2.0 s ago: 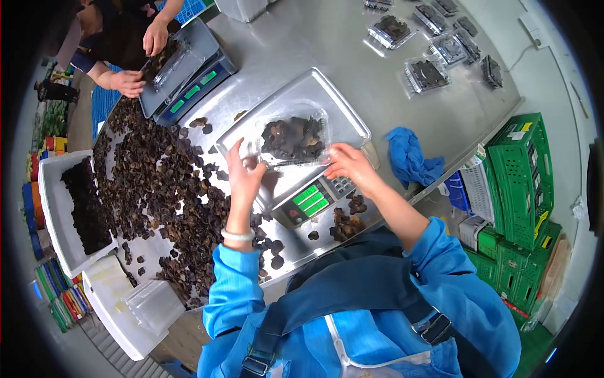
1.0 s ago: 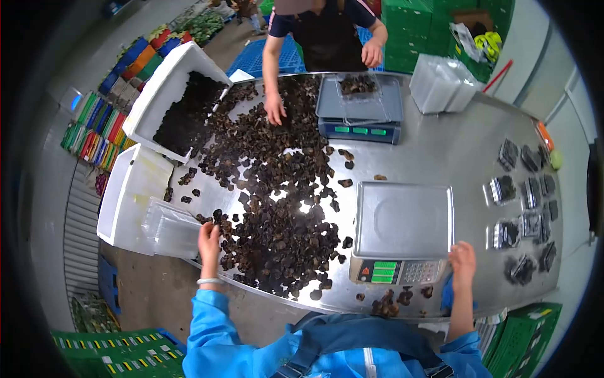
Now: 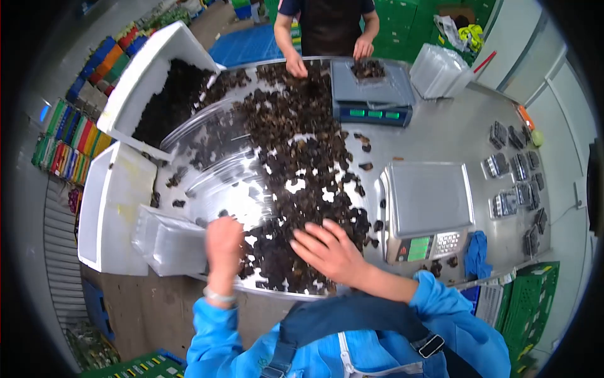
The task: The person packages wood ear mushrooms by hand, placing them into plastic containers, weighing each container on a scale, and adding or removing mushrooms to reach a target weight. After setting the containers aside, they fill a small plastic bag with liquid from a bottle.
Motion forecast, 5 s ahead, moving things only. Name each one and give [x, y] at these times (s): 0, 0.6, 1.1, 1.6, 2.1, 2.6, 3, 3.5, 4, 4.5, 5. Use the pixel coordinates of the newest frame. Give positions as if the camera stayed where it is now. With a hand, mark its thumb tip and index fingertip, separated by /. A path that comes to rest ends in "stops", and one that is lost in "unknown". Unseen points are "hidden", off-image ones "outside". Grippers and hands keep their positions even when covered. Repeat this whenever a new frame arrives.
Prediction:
clear plastic clamshell container: [215, 170] [430, 189] stops
handful of wood ear mushrooms: hidden hidden hidden [307, 242] [302, 229] [358, 215] [437, 191] [431, 190] stops
handful of wood ear mushrooms: hidden hidden hidden hidden hidden hidden hidden hidden [218, 235] [240, 246] [244, 236]
left hand: [241, 235]/[239, 231] [288, 275]/[269, 257] [292, 215]/[283, 199] [298, 251]/[300, 236] [301, 236]/[301, 209] [356, 220]/[367, 196] [435, 197]/[443, 176] [247, 231]/[235, 227] [232, 254]/[212, 243] [247, 274]/[225, 246] [254, 248]/[239, 229]
right hand: [316, 254]/[303, 240] [401, 223]/[401, 211] [308, 208]/[307, 190] [322, 250]/[313, 237] [308, 239]/[302, 215] [362, 221]/[363, 201] [437, 201]/[441, 182] [376, 217]/[371, 200] [236, 222]/[219, 217] [263, 226]/[239, 220] [256, 240]/[240, 226]

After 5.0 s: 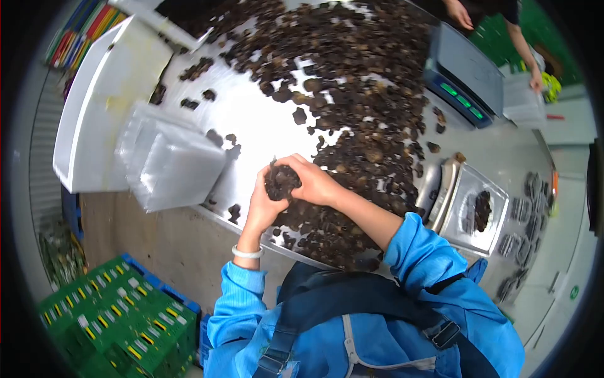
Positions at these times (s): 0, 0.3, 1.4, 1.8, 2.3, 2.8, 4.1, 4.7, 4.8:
clear plastic clamshell container: [480, 211] [480, 211] [491, 218] [493, 223] [493, 223] [489, 215] [509, 217] [522, 209] [522, 209]
handful of wood ear mushrooms: [281, 181] [371, 185] [496, 217] [494, 224] [494, 224] [489, 216] [509, 217] [523, 209] [523, 209]
left hand: [288, 199]/[272, 166] [359, 202]/[354, 160] [492, 202]/[495, 195] [443, 197]/[441, 189] [454, 195]/[453, 195] [503, 175]/[494, 170] [288, 150]/[275, 130] [154, 189]/[145, 197] [162, 182]/[152, 195]
right hand: [295, 191]/[279, 166] [379, 200]/[379, 167] [485, 237]/[492, 231] [504, 244]/[513, 239] [485, 245]/[495, 237] [494, 237]/[502, 229] [512, 252]/[514, 249] [474, 228]/[473, 222] [464, 238]/[465, 228]

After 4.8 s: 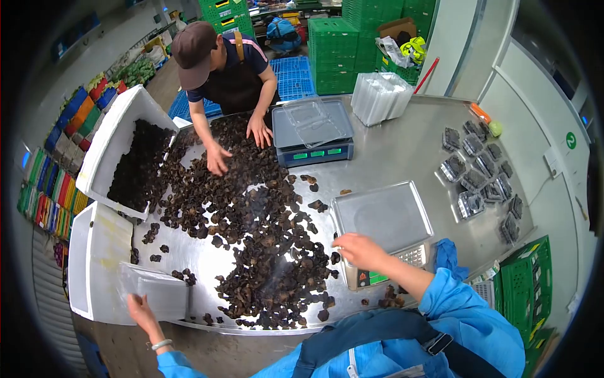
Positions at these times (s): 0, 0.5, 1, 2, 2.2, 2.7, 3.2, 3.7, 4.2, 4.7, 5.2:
clear plastic clamshell container: [149, 283] [357, 199] [388, 211] stops
handful of wood ear mushrooms: hidden hidden hidden [245, 261] [247, 260] [257, 248] [338, 226] [402, 210] [410, 209] [403, 203] [392, 205]
left hand: [147, 298]/[143, 303] [247, 270]/[227, 256] [280, 301]/[262, 286] [247, 278]/[230, 257] [254, 276]/[237, 251] [265, 259]/[253, 241] [339, 237]/[333, 218] [391, 217]/[397, 201] [391, 217]/[398, 211] [395, 224]/[398, 215] [381, 228]/[380, 226]
right hand: [341, 251]/[335, 245] [355, 234]/[354, 231] [307, 296]/[294, 282] [270, 264]/[251, 242] [264, 262]/[247, 245] [267, 258]/[261, 239] [342, 238]/[343, 218] [403, 219]/[407, 205] [421, 215]/[424, 206] [405, 211]/[412, 197] [397, 219]/[398, 199]

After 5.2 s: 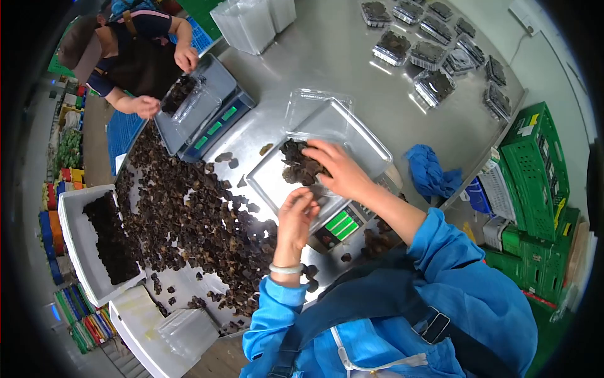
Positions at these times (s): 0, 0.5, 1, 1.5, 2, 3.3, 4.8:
clear plastic clamshell container: [310, 159] [308, 162] [307, 162] [316, 172] stops
handful of wood ear mushrooms: [304, 163] [307, 163] [304, 162] [309, 164] [311, 174] [295, 189] [309, 181]
left hand: [306, 195]/[306, 190] [282, 178]/[281, 173] [280, 177]/[279, 173] [356, 236]/[356, 217] [310, 179]/[296, 162] [206, 254]/[201, 250] [282, 226]/[280, 223]
right hand: [324, 172]/[309, 150] [334, 180]/[335, 179] [329, 181]/[333, 179] [359, 209]/[352, 216] [329, 188]/[325, 163] [266, 275]/[258, 273] [297, 191]/[297, 185]

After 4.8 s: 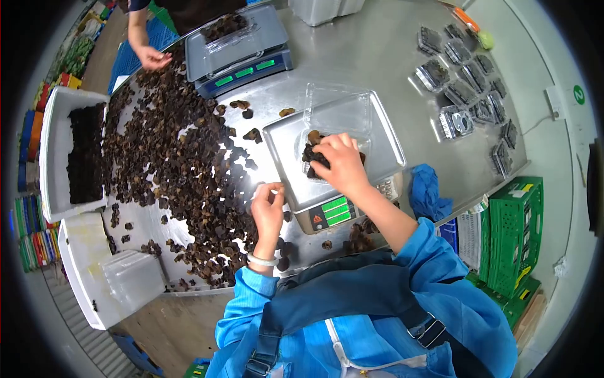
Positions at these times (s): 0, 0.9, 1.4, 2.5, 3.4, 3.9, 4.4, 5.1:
left hand: [283, 190]/[283, 186] [226, 197]/[224, 191] [316, 168]/[314, 157] [228, 246]/[228, 237] [315, 169]/[310, 153] [245, 175]/[246, 172] [217, 180]/[218, 177] [249, 209]/[246, 207]
right hand: [316, 159]/[319, 153] [339, 255]/[332, 244] [344, 245]/[338, 235] [243, 206]/[235, 200] [376, 188]/[373, 182] [376, 167]/[376, 160] [345, 138]/[346, 136] [335, 241]/[329, 233]

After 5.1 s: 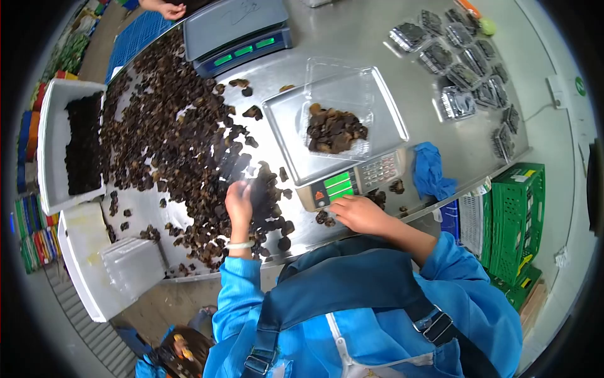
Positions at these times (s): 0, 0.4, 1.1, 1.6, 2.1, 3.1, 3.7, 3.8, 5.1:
left hand: [249, 187]/[246, 185] [281, 180]/[280, 171] [255, 202]/[252, 201] [236, 271]/[232, 268] [257, 240]/[255, 238] [287, 190]/[283, 185] [247, 183]/[241, 185] [242, 181]/[239, 181] [334, 143]/[333, 135]
right hand: [338, 217]/[332, 209] [332, 171]/[331, 155] [311, 220]/[303, 208] [334, 169]/[331, 163] [368, 140]/[363, 134] [393, 149]/[394, 127] [365, 229]/[356, 221] [367, 229]/[358, 221] [355, 141]/[352, 132]

